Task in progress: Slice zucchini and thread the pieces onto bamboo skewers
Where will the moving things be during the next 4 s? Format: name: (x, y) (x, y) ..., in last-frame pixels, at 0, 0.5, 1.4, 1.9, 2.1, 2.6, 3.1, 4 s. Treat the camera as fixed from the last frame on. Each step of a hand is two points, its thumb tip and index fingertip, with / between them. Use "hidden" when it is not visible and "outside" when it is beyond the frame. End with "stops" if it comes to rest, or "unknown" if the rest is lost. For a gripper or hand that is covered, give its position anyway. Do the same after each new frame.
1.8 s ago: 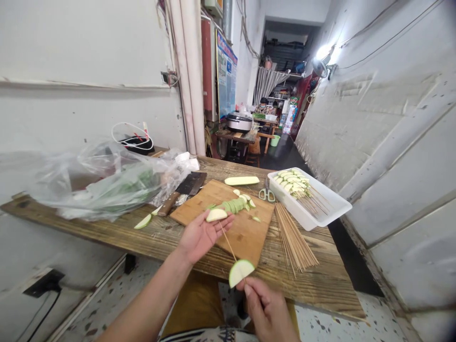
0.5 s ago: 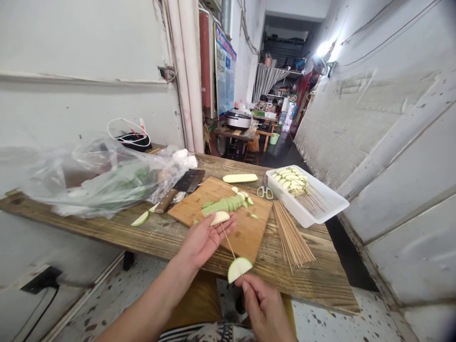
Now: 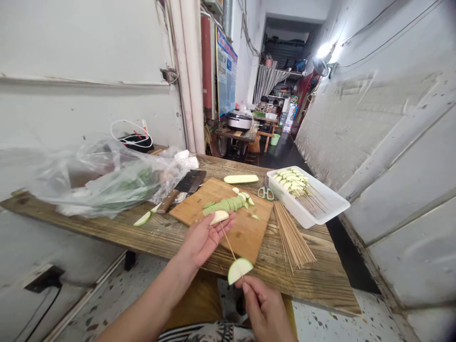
bamboo skewer: (233, 254) (233, 254) (233, 256) (232, 251) (232, 250) (234, 251) (237, 252) (240, 231)
half-moon zucchini slice: (239, 270) (240, 271) (239, 272) (240, 268) (239, 266) (239, 265) (242, 265) (247, 254)
half-moon zucchini slice: (219, 217) (220, 217) (219, 219) (221, 216) (222, 216) (226, 221) (229, 223) (245, 238)
left hand: (217, 215)/(225, 210) (218, 215)/(226, 211) (217, 214)/(226, 213) (219, 211)/(225, 209) (220, 211)/(226, 208) (224, 215)/(231, 213) (228, 219)/(235, 217) (229, 220)/(245, 220)
right hand: (246, 285)/(235, 292) (245, 286)/(236, 293) (245, 288)/(235, 292) (244, 283)/(234, 289) (245, 282)/(233, 287) (244, 280)/(232, 284) (246, 280)/(234, 284) (256, 264)/(248, 273)

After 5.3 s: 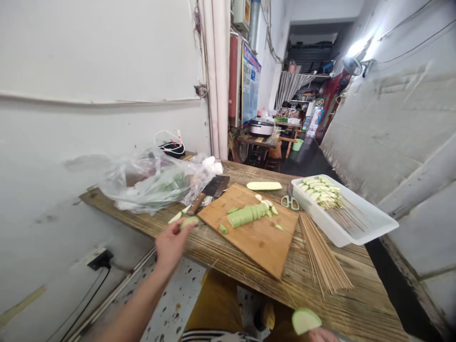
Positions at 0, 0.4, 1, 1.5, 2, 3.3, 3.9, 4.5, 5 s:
bamboo skewer: hidden hidden (288, 288) (284, 287) (282, 285) (264, 272) stops
half-moon zucchini slice: hidden (301, 307) (300, 307) (294, 305) (293, 303) (272, 293) stops
half-moon zucchini slice: (190, 222) (181, 209) stops
half-moon zucchini slice: hidden hidden hidden (231, 221) (229, 222) (247, 228) (250, 228) (250, 229) (251, 232)
left hand: (191, 221)/(189, 218) (206, 222)/(205, 215) (224, 217)/(223, 205) (233, 227)/(231, 216) (231, 229)/(229, 215) (242, 222)/(253, 219) (245, 222)/(255, 219) (247, 224)/(253, 221) (249, 226)/(254, 223)

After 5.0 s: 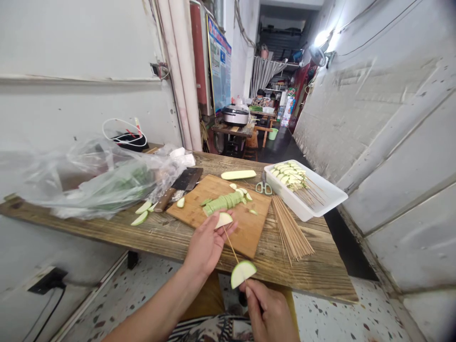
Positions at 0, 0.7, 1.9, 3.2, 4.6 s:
bamboo skewer: (236, 256) (236, 256) (237, 258) (239, 253) (244, 247)
half-moon zucchini slice: (242, 273) (243, 272) (244, 274) (245, 268) (250, 257)
half-moon zucchini slice: (223, 220) (225, 223) (226, 225) (235, 235) (240, 237)
left hand: (221, 215)/(225, 211) (223, 218)/(228, 215) (223, 218)/(228, 216) (233, 228)/(238, 227) (237, 227)/(242, 227)
right hand: (249, 292)/(239, 294) (250, 290)/(240, 300) (250, 294)/(240, 298) (251, 285)/(239, 285) (258, 266)/(255, 278)

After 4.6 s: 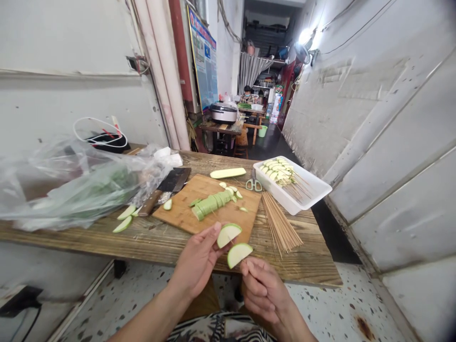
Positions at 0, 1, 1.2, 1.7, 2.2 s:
bamboo skewer: (234, 244) (216, 258) (217, 258) (224, 258) (227, 259)
half-moon zucchini slice: (239, 254) (229, 271) (229, 269) (234, 270) (237, 271)
half-moon zucchini slice: (229, 235) (137, 213) (132, 209) (136, 210) (136, 210)
left hand: (225, 225)/(231, 224) (142, 218)/(145, 214) (140, 211)/(142, 206) (202, 219)/(198, 205) (197, 222)/(200, 208)
right hand: (248, 262)/(245, 273) (234, 276)/(231, 296) (237, 275)/(234, 294) (240, 277)/(238, 293) (243, 279)/(240, 296)

